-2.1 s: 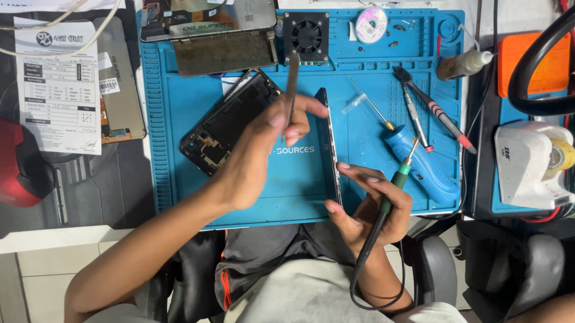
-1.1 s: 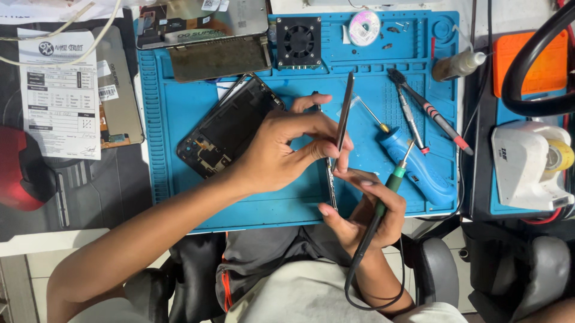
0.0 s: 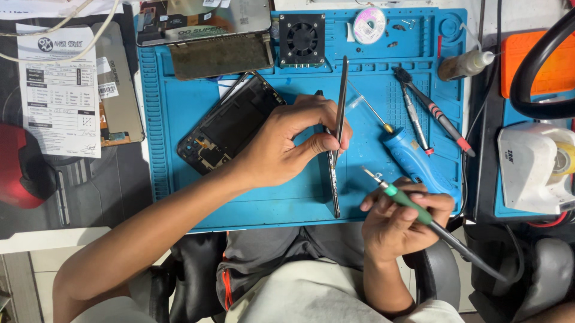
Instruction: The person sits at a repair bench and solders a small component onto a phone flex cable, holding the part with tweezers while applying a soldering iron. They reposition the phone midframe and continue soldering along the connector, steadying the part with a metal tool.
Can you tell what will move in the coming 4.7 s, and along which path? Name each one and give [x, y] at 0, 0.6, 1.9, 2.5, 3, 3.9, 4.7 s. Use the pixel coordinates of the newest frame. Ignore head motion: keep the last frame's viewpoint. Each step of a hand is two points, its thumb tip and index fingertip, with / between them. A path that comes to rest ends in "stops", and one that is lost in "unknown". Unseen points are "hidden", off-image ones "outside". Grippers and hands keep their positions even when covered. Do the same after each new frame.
green-handled soldering iron: [411, 206] [396, 209] stops
right hand: [409, 214]/[416, 198] [385, 202]/[400, 198] [390, 198]/[400, 200] stops

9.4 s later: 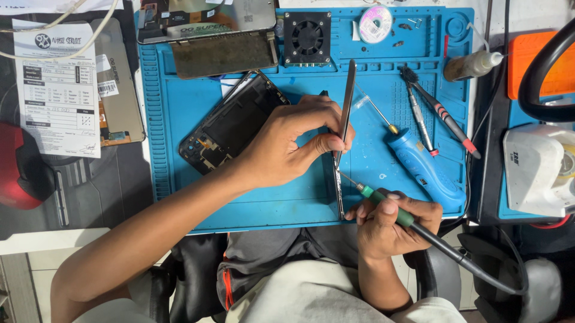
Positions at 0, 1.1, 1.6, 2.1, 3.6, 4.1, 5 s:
metal tweezers: [345, 114] [346, 114] [344, 114] [337, 89] [326, 153] [328, 153] [276, 143]
green-handled soldering iron: [399, 214] [398, 214] [406, 213] [375, 239] [410, 228] [382, 220] [381, 220]
thin phone midframe: [334, 157] [334, 158] [334, 158] [333, 160] [329, 166] [328, 171] [329, 172]
left hand: [349, 147]/[335, 145] [349, 147]/[334, 145] [349, 147]/[333, 144] [338, 130]/[334, 138] [310, 173]/[290, 168] [313, 181]/[295, 166] [303, 157]/[301, 156]
right hand: [393, 206]/[403, 203] [391, 207]/[403, 203] [404, 207]/[412, 204] [357, 246]/[367, 217] [395, 225]/[409, 211] [374, 204]/[381, 201] [378, 207]/[383, 203]

